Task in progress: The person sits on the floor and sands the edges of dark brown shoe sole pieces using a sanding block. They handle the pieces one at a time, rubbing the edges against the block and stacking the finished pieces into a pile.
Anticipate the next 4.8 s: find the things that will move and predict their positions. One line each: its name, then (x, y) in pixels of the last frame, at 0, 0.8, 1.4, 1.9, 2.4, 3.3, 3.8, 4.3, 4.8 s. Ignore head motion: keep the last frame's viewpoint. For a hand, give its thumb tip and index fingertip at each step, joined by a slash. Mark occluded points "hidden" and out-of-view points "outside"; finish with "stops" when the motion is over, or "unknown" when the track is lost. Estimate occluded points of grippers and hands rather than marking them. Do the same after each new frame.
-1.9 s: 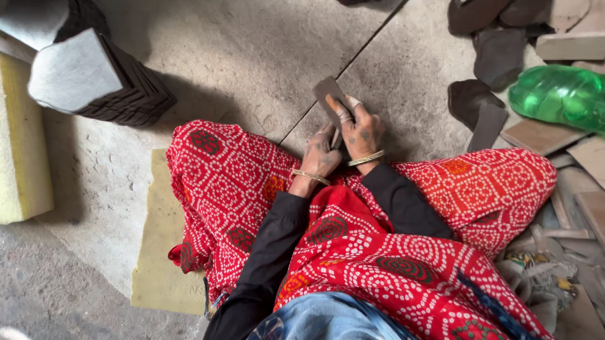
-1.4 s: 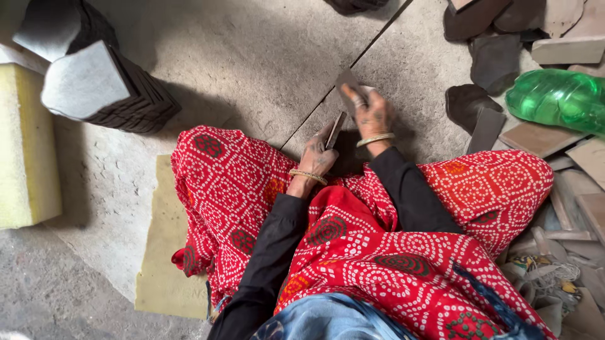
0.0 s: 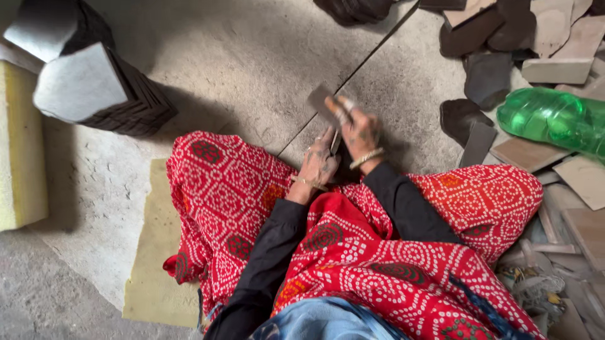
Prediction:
dark brown sole piece: (337, 140) (337, 147) (343, 137) (330, 144) (334, 134) (336, 135) (324, 112) (324, 120) (330, 113)
flat rectangular sanding block: (325, 105) (333, 117) (354, 97) (340, 129) (361, 126) (346, 117) (363, 111) (316, 132) (310, 123)
left hand: (334, 159)/(333, 126) (330, 160)/(331, 128) (334, 155)/(341, 121) (330, 151)/(340, 119) (330, 151)/(344, 113) (328, 152)/(338, 125) (325, 123)/(316, 89) (276, 105)/(318, 92) (287, 102)/(320, 84)
right hand: (336, 106)/(340, 99) (334, 117)/(344, 103) (361, 89)/(364, 85) (347, 126)/(348, 121) (364, 132)/(368, 121) (359, 144)/(352, 136) (365, 124)/(366, 105) (318, 155)/(321, 130) (307, 147)/(310, 108)

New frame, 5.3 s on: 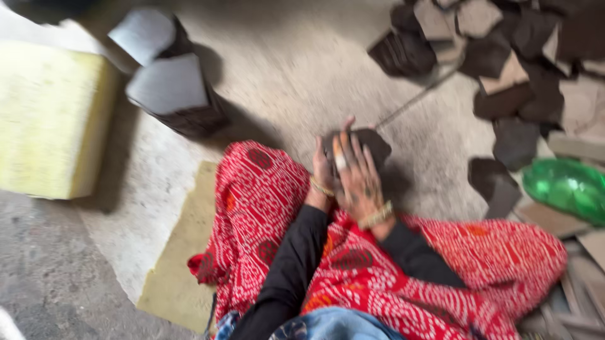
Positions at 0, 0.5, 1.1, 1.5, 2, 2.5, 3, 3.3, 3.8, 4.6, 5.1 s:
dark brown sole piece: (359, 151) (360, 153) (365, 150) (347, 141) (333, 143) (348, 138) (336, 137) (339, 139) (348, 129) (348, 123) (341, 137)
flat rectangular sanding block: (339, 153) (334, 151) hidden hidden hidden hidden hidden hidden hidden (328, 115) hidden
left hand: (318, 132)/(355, 119) (319, 132)/(366, 124) (326, 128)/(368, 121) (311, 128)/(345, 113) (306, 130)/(340, 112) (321, 132)/(350, 116) (319, 135)/(342, 113) (318, 138)/(339, 121) (324, 132)/(342, 120) (318, 139)/(348, 113) (322, 136)/(339, 120)
right hand: (334, 182)/(341, 140) (333, 186)/(338, 148) (340, 172)/(349, 133) (326, 167)/(344, 127) (336, 163)/(350, 121) (341, 170)/(332, 128) (340, 159)/(353, 118) (335, 159)/(353, 117) (341, 168)/(333, 125) (319, 165)/(332, 121) (333, 154)/(354, 114)

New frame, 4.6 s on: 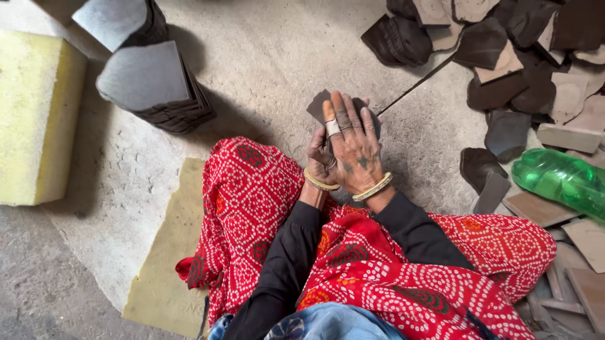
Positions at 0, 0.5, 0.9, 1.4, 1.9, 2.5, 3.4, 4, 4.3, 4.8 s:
dark brown sole piece: (342, 115) (333, 128) (335, 126) (337, 121) (325, 123) (329, 121) (334, 125) (345, 126) (352, 122) (287, 81)
flat rectangular sanding block: (321, 107) hidden hidden hidden (338, 124) (330, 146) (359, 113) (379, 130) (373, 136) (358, 151)
left hand: (311, 133)/(341, 103) (314, 128)/(331, 110) (307, 130)/(331, 108) (303, 122)/(331, 101) (287, 122)/(323, 89) (287, 119)/(325, 88) (296, 115)/(337, 92) (294, 115)/(335, 103) (301, 119)/(334, 93) (279, 126)/(309, 100)
right hand: (312, 159)/(325, 113) (326, 148)/(349, 105) (309, 156)/(338, 109) (308, 163)/(330, 115) (335, 166)/(342, 124) (324, 185)/(342, 136) (338, 157)/(362, 112) (381, 146)/(381, 141) (353, 141)/(377, 100) (288, 119)/(289, 31)

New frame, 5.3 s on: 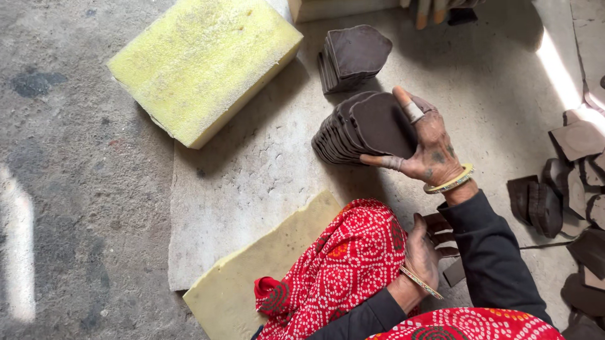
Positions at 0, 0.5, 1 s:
left hand: (415, 212)/(444, 217) (424, 217)/(450, 223) (426, 220)/(445, 224)

